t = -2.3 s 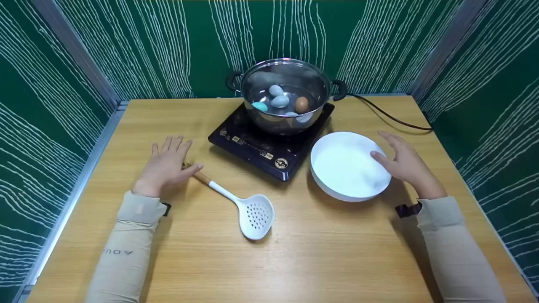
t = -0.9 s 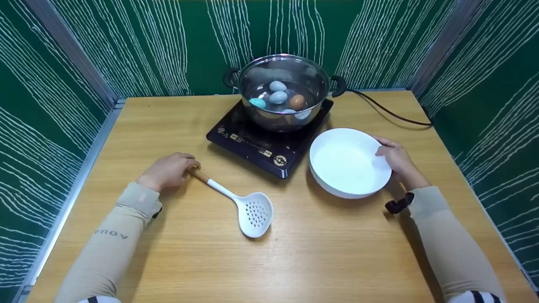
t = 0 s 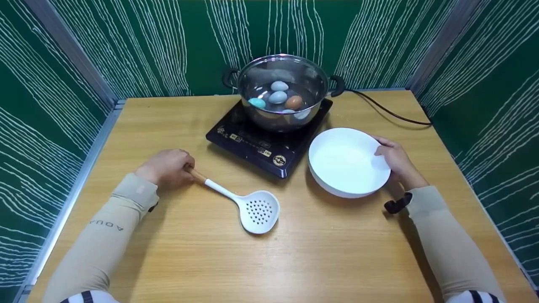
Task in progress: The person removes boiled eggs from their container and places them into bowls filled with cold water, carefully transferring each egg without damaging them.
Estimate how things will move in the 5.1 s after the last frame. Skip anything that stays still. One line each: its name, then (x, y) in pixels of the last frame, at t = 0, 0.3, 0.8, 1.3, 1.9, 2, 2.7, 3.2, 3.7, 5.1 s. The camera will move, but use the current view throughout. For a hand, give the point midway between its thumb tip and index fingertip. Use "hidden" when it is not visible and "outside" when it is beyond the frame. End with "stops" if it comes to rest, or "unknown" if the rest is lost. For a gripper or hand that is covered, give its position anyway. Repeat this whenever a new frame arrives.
white slotted spoon with wooden handle: (239, 199) (240, 200) (239, 201) (239, 202) (244, 194) (244, 191) (244, 147) (241, 122) (237, 90) (252, 67)
left hand: (203, 174) (201, 179) (202, 182) (198, 192) (201, 185) (200, 181) (196, 150) (193, 129) (193, 111) (225, 92)

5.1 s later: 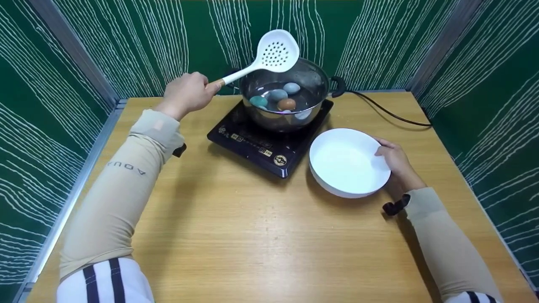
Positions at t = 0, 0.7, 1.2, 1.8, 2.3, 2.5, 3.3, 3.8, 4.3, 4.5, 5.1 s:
white slotted spoon with wooden handle: (253, 66) (260, 82) (257, 81) (262, 92) (271, 102) (274, 104) (278, 107) (275, 102) (275, 99) (275, 98) (267, 97)
brown egg: (286, 104) (286, 104) (286, 104) (286, 104) (296, 110) (300, 110) (311, 104) (307, 96) (307, 89) (308, 88) (300, 87)
left hand: (226, 91) (233, 95) (233, 87) (240, 84) (249, 91) (254, 92) (258, 103) (254, 103) (251, 103) (251, 104) (240, 105)

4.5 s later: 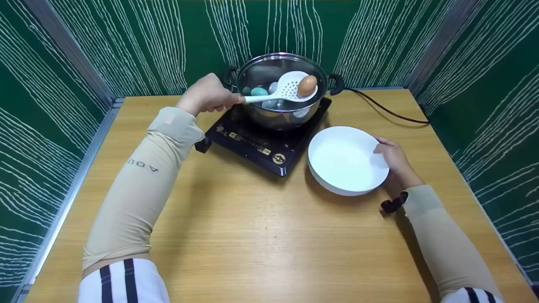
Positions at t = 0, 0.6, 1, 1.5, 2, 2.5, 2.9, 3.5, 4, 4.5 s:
white slotted spoon with wooden handle: (273, 96) (265, 96) (264, 95) (270, 98) (282, 106) (297, 124) (308, 141) (313, 160) (315, 162) (316, 164)
brown egg: (307, 86) (298, 85) (300, 83) (309, 86) (321, 95) (337, 118) (347, 139) (351, 166) (354, 177) (352, 182)
left hand: (249, 102) (238, 104) (236, 104) (237, 107) (247, 114) (261, 128) (274, 141) (279, 155) (284, 157) (287, 156)

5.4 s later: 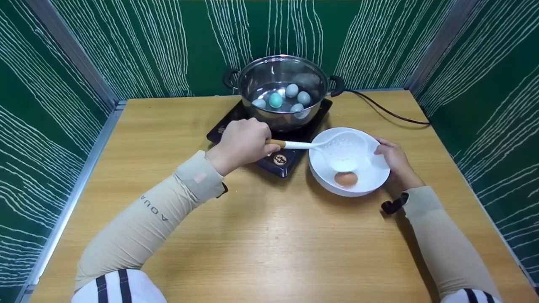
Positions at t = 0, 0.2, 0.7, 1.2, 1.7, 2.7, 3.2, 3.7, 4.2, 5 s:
white slotted spoon with wooden handle: (319, 146) (318, 140) (307, 114) (290, 91) (273, 83) (259, 82) (257, 83) (263, 94) (270, 105) (271, 104)
turquoise egg: (275, 100) (275, 100) (275, 100) (275, 100) (275, 100) (275, 100) (275, 100) (275, 100) (283, 100) (296, 99)
left hand: (284, 145) (282, 143) (269, 126) (253, 108) (239, 98) (230, 84) (236, 77) (245, 82) (248, 89) (247, 99)

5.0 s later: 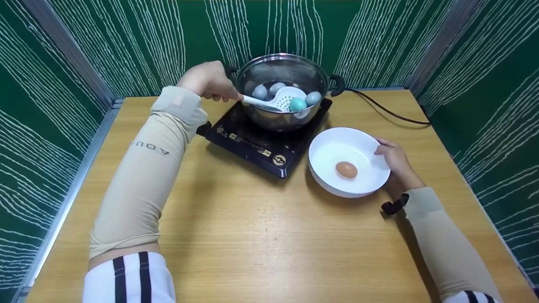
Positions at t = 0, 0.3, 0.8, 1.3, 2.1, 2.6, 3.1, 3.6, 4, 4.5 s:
white slotted spoon with wooden handle: (270, 104) (268, 104) (270, 104) (271, 102) (270, 101) (273, 103) (287, 114) (302, 134) (308, 149) (311, 163)
turquoise egg: (297, 104) (298, 105) (304, 103) (300, 99) (299, 97) (304, 99) (318, 112) (333, 136) (338, 153) (339, 170)
left hand: (246, 99) (244, 97) (243, 100) (242, 104) (239, 106) (240, 108) (250, 118) (265, 135) (271, 147) (272, 159)

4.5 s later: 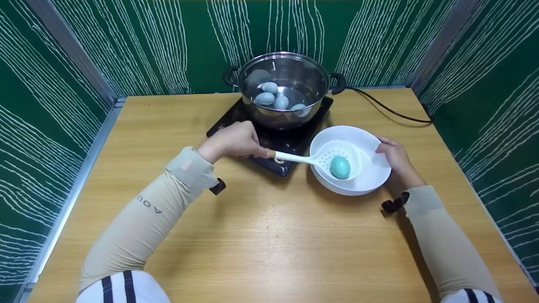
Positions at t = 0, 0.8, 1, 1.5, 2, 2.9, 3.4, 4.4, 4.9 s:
white slotted spoon with wooden handle: (312, 160) (315, 163) (315, 162) (315, 154) (312, 144) (302, 115) (290, 93) (263, 73) (257, 76)
turquoise egg: (339, 167) (350, 178) (349, 179) (346, 176) (343, 173) stops
left hand: (273, 156) (281, 159) (281, 158) (281, 152) (275, 144) (262, 123) (249, 106) (232, 90) (231, 85)

